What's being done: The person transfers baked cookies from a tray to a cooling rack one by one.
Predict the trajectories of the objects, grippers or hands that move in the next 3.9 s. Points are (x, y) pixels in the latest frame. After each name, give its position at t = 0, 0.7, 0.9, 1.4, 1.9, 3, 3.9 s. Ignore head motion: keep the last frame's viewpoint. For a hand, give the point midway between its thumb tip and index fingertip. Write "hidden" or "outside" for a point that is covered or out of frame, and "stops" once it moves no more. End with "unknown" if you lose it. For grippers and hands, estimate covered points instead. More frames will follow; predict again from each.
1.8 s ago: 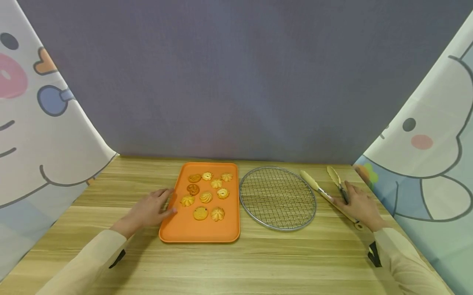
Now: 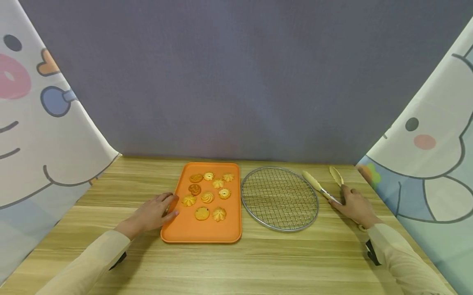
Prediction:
yellow-tipped metal tongs: (334, 193) (338, 189) (340, 188) (337, 185) (332, 184) (309, 184) (283, 190)
right hand: (340, 198) (347, 193) (349, 192) (351, 191) (344, 192) (319, 189) (290, 195)

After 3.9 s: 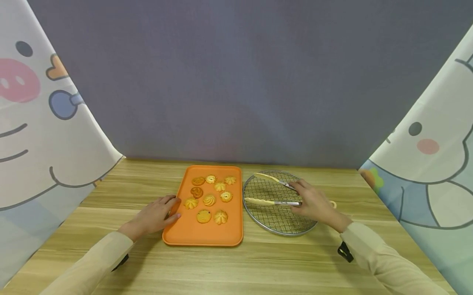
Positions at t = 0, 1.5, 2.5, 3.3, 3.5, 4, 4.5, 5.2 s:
yellow-tipped metal tongs: (285, 193) (256, 195) (253, 193) (254, 192) (254, 191) (261, 186) (274, 184) (284, 183)
round cookie with dark center: (226, 197) (226, 197) (226, 197) (226, 194) (226, 193) (233, 187) (247, 182) (258, 180)
right hand: (291, 198) (263, 199) (259, 196) (259, 195) (260, 194) (267, 189) (282, 187) (292, 187)

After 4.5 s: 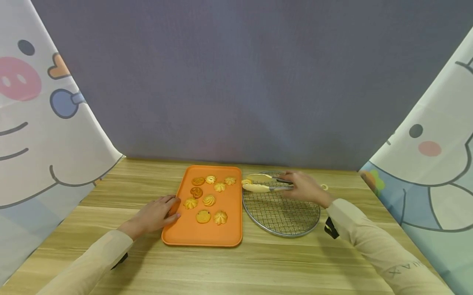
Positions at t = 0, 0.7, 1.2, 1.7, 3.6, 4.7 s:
yellow-tipped metal tongs: (274, 184) (284, 184) (284, 184) (285, 184) (258, 204) (251, 211)
round cookie with dark center: (247, 183) (258, 180) stops
right hand: (282, 188) (292, 187) (293, 189) (294, 188) (267, 207) (258, 215)

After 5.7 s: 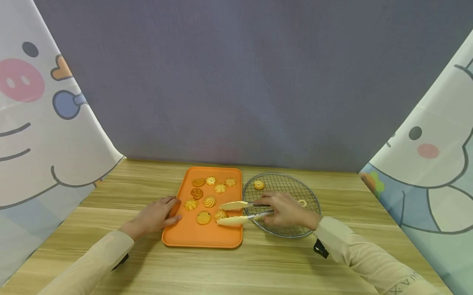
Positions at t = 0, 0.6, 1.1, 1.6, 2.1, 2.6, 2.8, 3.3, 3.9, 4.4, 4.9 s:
yellow-tipped metal tongs: (252, 211) (261, 201) (275, 195) (287, 191) (296, 187) (297, 186) (297, 186) (297, 187) (297, 186) (291, 186) (279, 187)
star-shaped golden cookie: (221, 216) (230, 203) (245, 194) (258, 188) (268, 183) (271, 181) stops
right hand: (259, 215) (269, 204) (283, 198) (296, 196) (304, 193) (307, 191) (307, 191) (306, 192) (307, 192) (300, 190) (287, 191)

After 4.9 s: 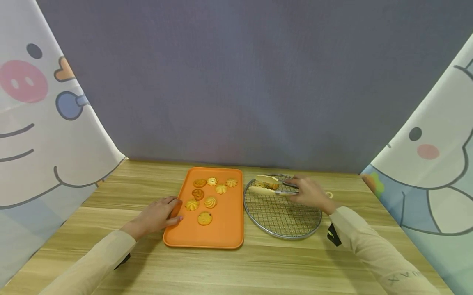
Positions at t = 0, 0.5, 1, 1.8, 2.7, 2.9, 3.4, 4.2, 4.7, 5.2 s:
yellow-tipped metal tongs: (280, 188) (268, 187) (259, 182) (256, 181) (255, 181) (255, 181) (258, 178) (277, 178) (291, 179) (304, 181)
star-shaped golden cookie: (232, 183) (232, 183) (232, 183) (232, 183) (231, 182) (231, 182) (232, 178) (249, 177) (264, 176) (277, 176)
right hand: (288, 192) (274, 190) (267, 185) (260, 183) (258, 184) (258, 184) (260, 182) (280, 182) (298, 183) (311, 186)

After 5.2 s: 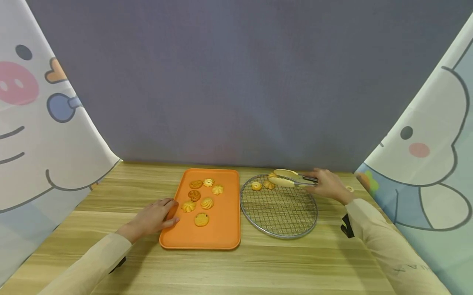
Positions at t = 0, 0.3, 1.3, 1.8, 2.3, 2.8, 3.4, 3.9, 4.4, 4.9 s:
yellow-tipped metal tongs: (300, 180) (305, 182) (308, 187) (308, 188) (304, 185) (292, 187) (272, 190) (257, 188) (249, 188) (245, 188)
star-shaped golden cookie: (273, 175) (279, 177) (282, 183) (283, 184) (283, 184) (283, 184) hidden hidden hidden hidden
right hand: (307, 184) (315, 187) (319, 192) (319, 192) (315, 190) (300, 191) (278, 193) (262, 191) (253, 191) (250, 191)

